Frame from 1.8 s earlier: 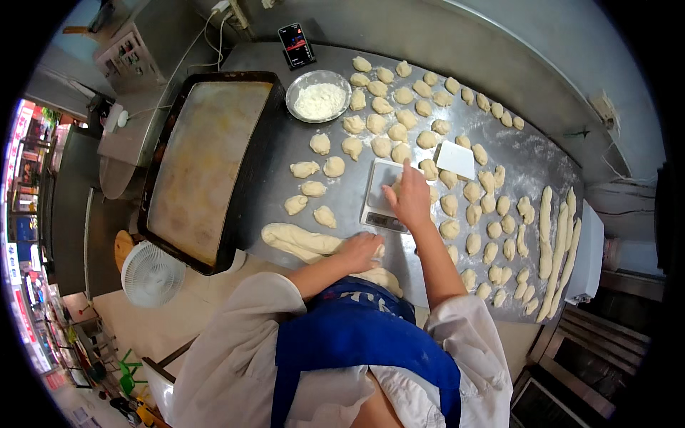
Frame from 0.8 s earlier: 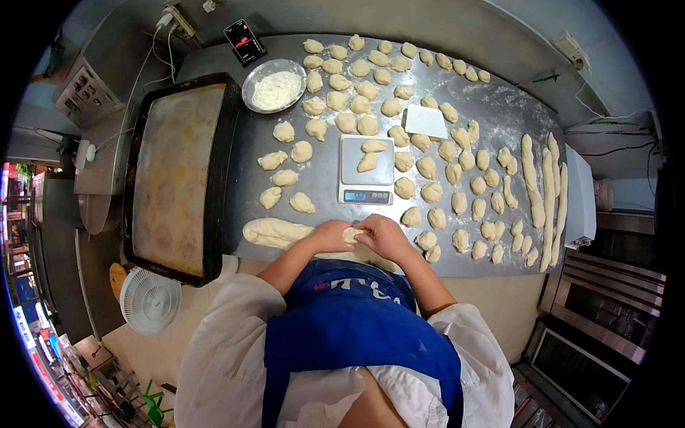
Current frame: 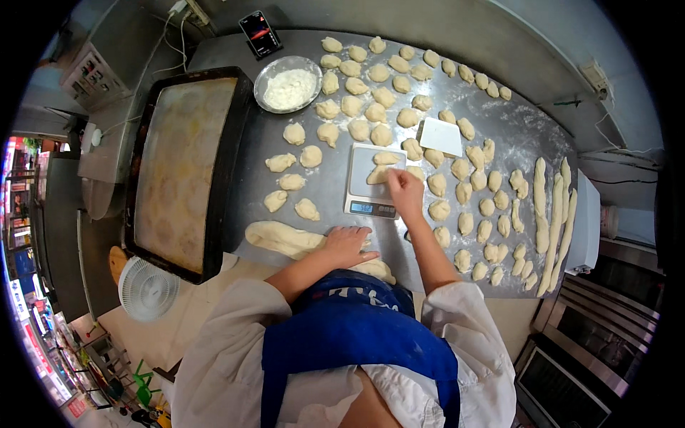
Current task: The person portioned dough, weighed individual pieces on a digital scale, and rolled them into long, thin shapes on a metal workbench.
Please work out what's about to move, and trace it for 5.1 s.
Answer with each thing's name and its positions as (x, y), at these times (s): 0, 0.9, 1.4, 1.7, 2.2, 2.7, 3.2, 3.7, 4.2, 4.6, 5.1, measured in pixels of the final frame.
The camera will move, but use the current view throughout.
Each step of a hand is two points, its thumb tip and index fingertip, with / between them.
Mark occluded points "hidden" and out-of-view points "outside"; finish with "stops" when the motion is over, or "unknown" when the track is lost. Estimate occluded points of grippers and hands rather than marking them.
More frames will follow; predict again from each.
rounded dough piece: (386, 158) (386, 158) (385, 157) (397, 150) (406, 196) (363, 226) (366, 232) (414, 172) (438, 95) (442, 98) (442, 98)
small tapered dough piece: (378, 175) (378, 175) (378, 175) (382, 174) (389, 192) hidden hidden hidden hidden hidden hidden
left hand: (374, 256)/(367, 232) (353, 255)/(354, 240) (372, 217)/(366, 200) (382, 186)/(376, 170) (387, 198)/(395, 187) (361, 206)/(380, 205) (350, 203)/(376, 211) (361, 205)/(371, 208) (333, 241)/(331, 233) (332, 244)/(328, 235) (331, 259)/(327, 244)
right hand: (383, 178)/(384, 179) (361, 250)/(358, 241) (399, 171)/(397, 163) (404, 161)/(405, 152) (418, 195)/(415, 187) (367, 228)/(365, 205) (374, 210)/(377, 189) (414, 173)/(423, 168) (437, 105)/(438, 103) (449, 103)/(450, 100) (428, 120)/(439, 106)

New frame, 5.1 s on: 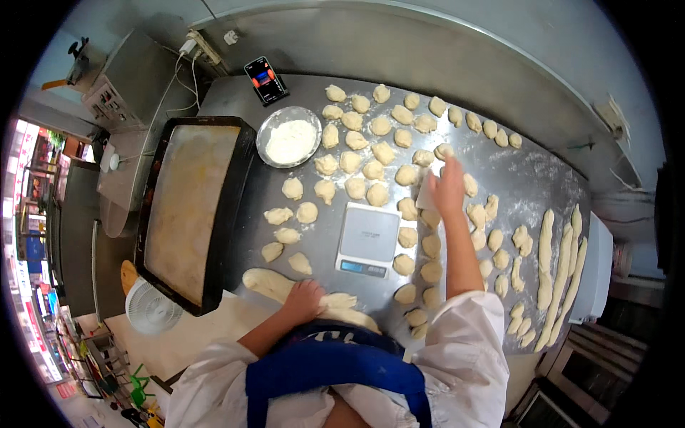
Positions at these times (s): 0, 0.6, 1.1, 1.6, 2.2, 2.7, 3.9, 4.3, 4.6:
oval dough piece: (338, 301) (345, 289) (356, 299) hidden hidden (374, 237) (367, 243) (367, 233) (366, 225)
thick dough rope: (323, 312) (323, 312) (323, 312) (323, 312) (291, 292) (285, 287) (334, 299) stops
left hand: (324, 309)/(322, 294) (342, 295)/(339, 285) (356, 313)/(354, 304) (363, 301)/(359, 295) (354, 300)/(358, 284) (334, 295)/(329, 281) (359, 267)/(359, 246) (384, 265)/(387, 251) (377, 292)/(382, 263)
right hand: (427, 177)/(441, 161) (343, 300)/(349, 279) (359, 303)/(365, 297) (367, 287)/(370, 287) (340, 314)/(340, 300) (340, 300)/(333, 284) (375, 251)/(375, 244) (369, 281)/(370, 276) (397, 277)/(401, 272)

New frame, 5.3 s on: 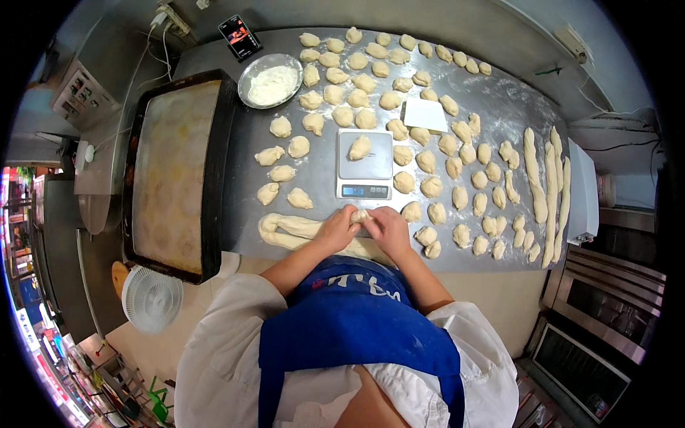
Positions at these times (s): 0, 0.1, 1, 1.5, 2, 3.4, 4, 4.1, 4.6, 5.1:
thick dough rope: (310, 228) (310, 227) (325, 226) (329, 228) (294, 224) (345, 228) (312, 222) (305, 223) (343, 229) (343, 229)
oblong dough piece: hidden hidden hidden hidden hidden (369, 161) (369, 161) (370, 162) (377, 178) (359, 151)
left hand: (361, 225)/(354, 210) (361, 227)/(354, 212) (335, 218)/(332, 213) (354, 216)/(356, 222) (369, 232)/(361, 230) (353, 241)/(352, 230) (360, 239)/(359, 225) (364, 230)/(363, 213) (376, 191)/(384, 171) (384, 209)/(387, 176)
right hand: (364, 223)/(369, 215) (363, 224)/(367, 214) (340, 219)/(333, 197) (354, 223)/(355, 209) (374, 220)/(376, 217) (364, 235)/(361, 222) (387, 171)/(389, 163) (387, 162)/(389, 153) (378, 184)/(380, 178) (406, 200)/(401, 196)

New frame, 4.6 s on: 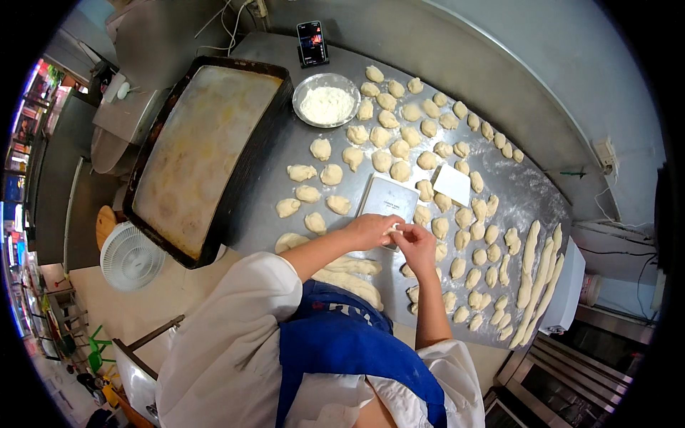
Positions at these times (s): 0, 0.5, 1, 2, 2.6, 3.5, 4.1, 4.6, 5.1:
thick dough rope: (345, 264) (345, 264) (319, 248) (334, 260) (341, 255) (338, 255) (339, 254) (340, 250) (332, 255)
oblong dough piece: (394, 229) (386, 199) stops
left hand: (388, 240)/(401, 224) (388, 258)/(401, 229) (372, 267)/(370, 251) (332, 269)/(330, 249) (316, 255)/(315, 239) (310, 261)/(304, 242) (317, 257)/(317, 244) (302, 240)/(302, 230) (320, 255)/(325, 236)
right hand: (393, 235)/(396, 229) (414, 258)/(410, 253) (404, 250)/(409, 245) (347, 269)/(348, 250) (369, 275)/(376, 256) (329, 121)/(328, 120) (317, 212)/(316, 209) (374, 256)/(375, 256) (329, 247)/(329, 244)

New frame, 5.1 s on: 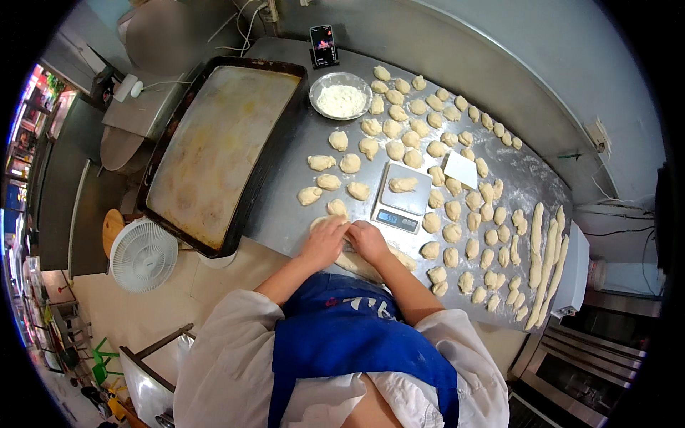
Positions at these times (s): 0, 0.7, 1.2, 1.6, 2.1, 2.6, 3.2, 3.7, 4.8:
thick dough rope: (353, 242) (369, 243) (370, 245) (370, 245) (370, 245) (370, 245) (367, 246) (363, 252) (364, 242)
oblong dough piece: (402, 185) (402, 185) (402, 185) (402, 185) (402, 185) (402, 185) (402, 185) (455, 164) (473, 128)
left hand: (341, 242)/(345, 223) (351, 243)/(361, 231) (337, 249)/(347, 238) (336, 244)/(348, 230) (339, 248)/(350, 232) (340, 248)/(350, 232) (324, 243)/(322, 218) (319, 245)/(316, 230) (344, 238)/(339, 235)
right hand: (350, 235)/(349, 232) (390, 263)/(394, 244) (420, 244)/(422, 243) (460, 243)/(460, 251) (471, 245)/(467, 253) (474, 244)/(469, 254) (429, 211)/(435, 197) (451, 168)/(456, 160) (383, 258)/(394, 242)

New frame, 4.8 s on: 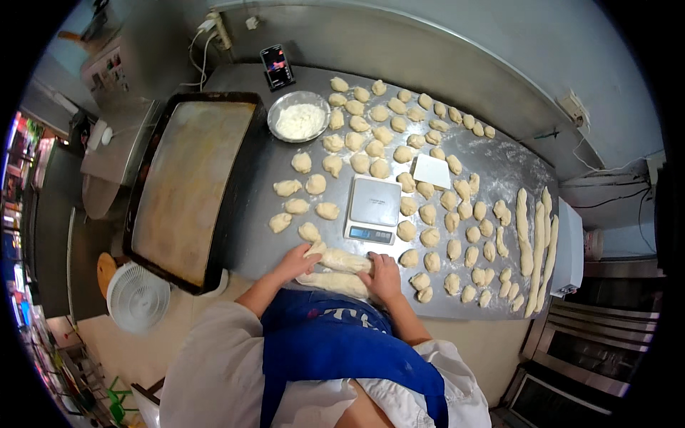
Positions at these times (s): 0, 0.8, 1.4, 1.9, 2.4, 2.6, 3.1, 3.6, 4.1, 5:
thick dough rope: (340, 260) (347, 260) (346, 258) (312, 255) (306, 256) (307, 257) (311, 259) (341, 265) (304, 257) (316, 265)
left hand: (320, 259)/(315, 256) (340, 266)/(332, 255) (332, 266)/(338, 249) (361, 270)/(358, 261) (371, 272)/(368, 271) (364, 267)/(360, 263) (356, 275)/(356, 251) (355, 263)/(353, 260) (358, 285)/(353, 275) (372, 286)/(367, 274)
right hand: (362, 273)/(371, 256) (364, 271)/(366, 258) (368, 269)/(368, 251) (358, 268)/(358, 249) (369, 264)/(374, 257) (374, 262)/(377, 259) (367, 218)/(369, 196) (359, 270)/(354, 248) (358, 271)/(359, 266) (375, 280)/(377, 277)

